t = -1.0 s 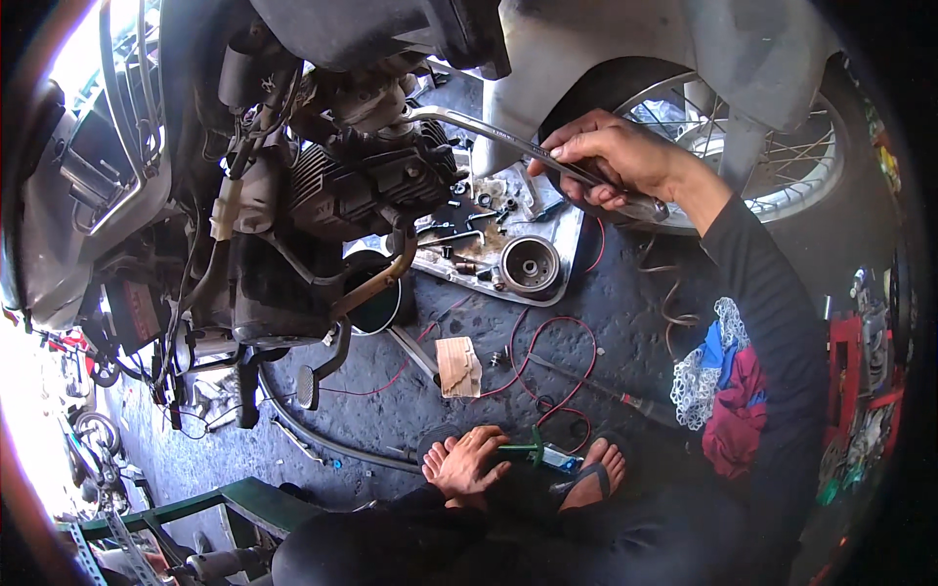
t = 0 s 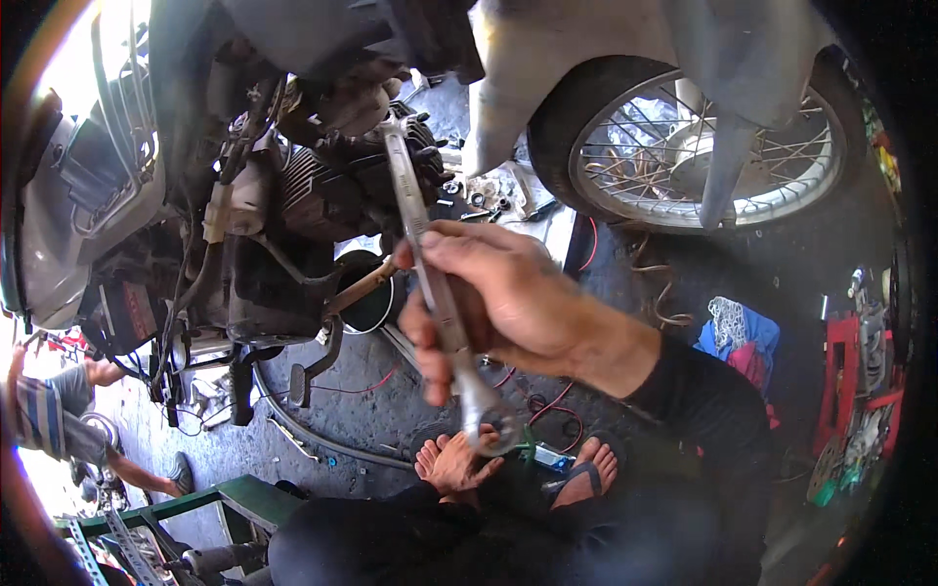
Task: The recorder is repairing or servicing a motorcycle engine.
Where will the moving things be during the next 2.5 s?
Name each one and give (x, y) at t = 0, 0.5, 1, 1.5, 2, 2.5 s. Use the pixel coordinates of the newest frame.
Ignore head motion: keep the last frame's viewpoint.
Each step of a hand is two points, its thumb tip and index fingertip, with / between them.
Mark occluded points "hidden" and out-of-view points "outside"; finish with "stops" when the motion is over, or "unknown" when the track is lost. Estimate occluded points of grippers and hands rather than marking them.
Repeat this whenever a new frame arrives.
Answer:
long silver wrench: (432, 278) (511, 214) (527, 147) (378, 280) (389, 284) (520, 180)
right hand: (440, 234)/(408, 268) (524, 199)/(513, 236) (537, 144)/(529, 180) (367, 261)/(357, 301) (395, 271)/(387, 314) (525, 171)/(526, 219)

